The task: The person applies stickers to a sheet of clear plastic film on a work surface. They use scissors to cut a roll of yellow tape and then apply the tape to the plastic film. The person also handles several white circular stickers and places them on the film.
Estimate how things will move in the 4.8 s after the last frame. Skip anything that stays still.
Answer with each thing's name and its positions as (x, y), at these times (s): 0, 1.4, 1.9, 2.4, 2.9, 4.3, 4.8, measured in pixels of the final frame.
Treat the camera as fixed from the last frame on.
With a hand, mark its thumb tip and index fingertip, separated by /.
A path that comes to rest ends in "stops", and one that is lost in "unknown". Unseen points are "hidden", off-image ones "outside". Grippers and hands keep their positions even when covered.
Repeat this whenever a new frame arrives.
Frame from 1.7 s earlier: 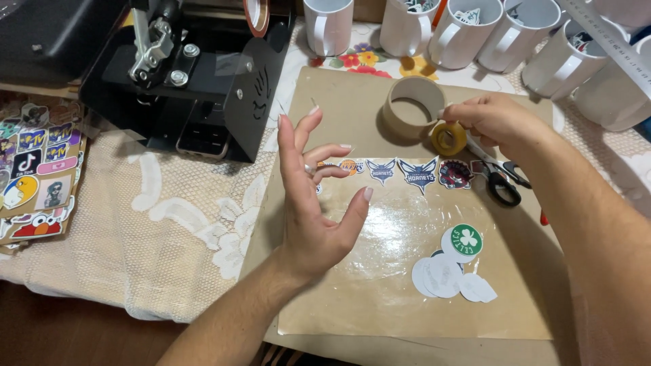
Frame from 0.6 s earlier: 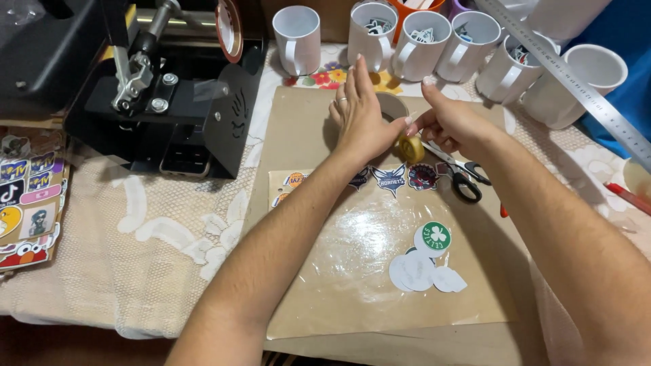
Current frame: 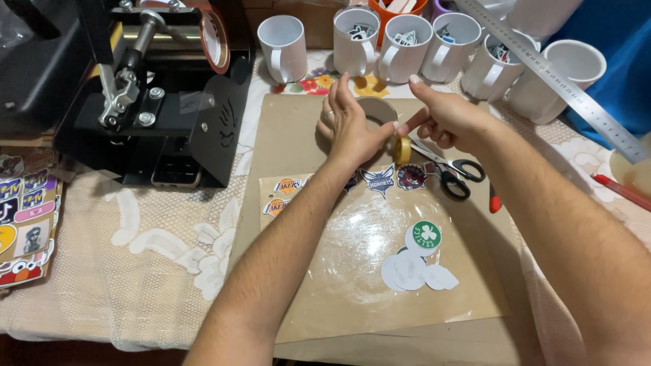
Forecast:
yellow tape roll: (402, 150) (413, 135) stops
small piece of clear tape: hidden (380, 236) (383, 248) hidden hidden (365, 244) (365, 243)
left hand: (395, 128)/(346, 73) (370, 244)/(328, 175) (373, 248)/(342, 211) (374, 269)/(387, 231) (343, 224)/(350, 208) (352, 236)/(359, 249) (358, 241)/(365, 249)
right hand: (412, 77)/(401, 134) (390, 245)/(390, 231) (391, 253)/(392, 250) (422, 211)/(427, 198) (378, 216)/(381, 190) (376, 234)/(375, 239) (373, 236)/(369, 240)

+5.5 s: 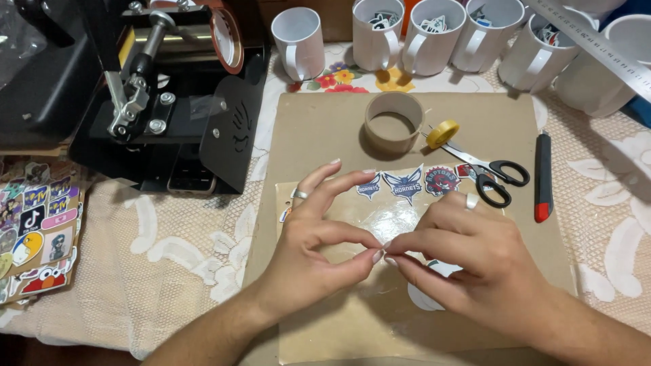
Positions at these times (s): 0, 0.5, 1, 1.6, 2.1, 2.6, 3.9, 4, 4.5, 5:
round green Celtics sticker: (460, 245) (460, 245) (460, 245) (463, 256) (422, 308) (410, 299) (406, 299) (408, 294) (396, 248) (337, 207)
small piece of clear tape: (384, 251) (383, 265) hidden hidden hidden hidden hidden hidden hidden hidden
left hand: (376, 247)/(380, 250) (379, 272)/(382, 263) (341, 214)/(361, 216) (354, 224)/(356, 211) (402, 306)/(402, 309) (387, 298)/(424, 320) (399, 314)/(409, 305) (400, 298)/(393, 294) (333, 226)/(335, 220) (329, 257)/(305, 198)
right hand: (395, 255)/(391, 250) (405, 262)/(396, 262) (479, 245)/(476, 211) (475, 253)/(458, 214) outside/(454, 359) (447, 332)/(432, 309) (437, 313)/(429, 300) (426, 298)/(429, 289) (415, 252)/(409, 223) (348, 208)/(352, 193)

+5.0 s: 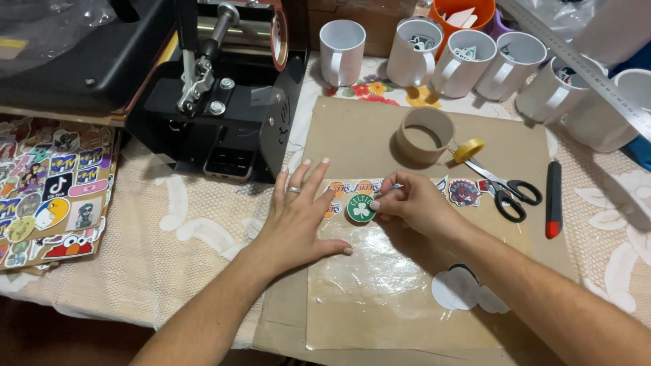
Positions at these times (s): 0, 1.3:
left hand: (354, 253)/(334, 195) (356, 247)/(355, 212)

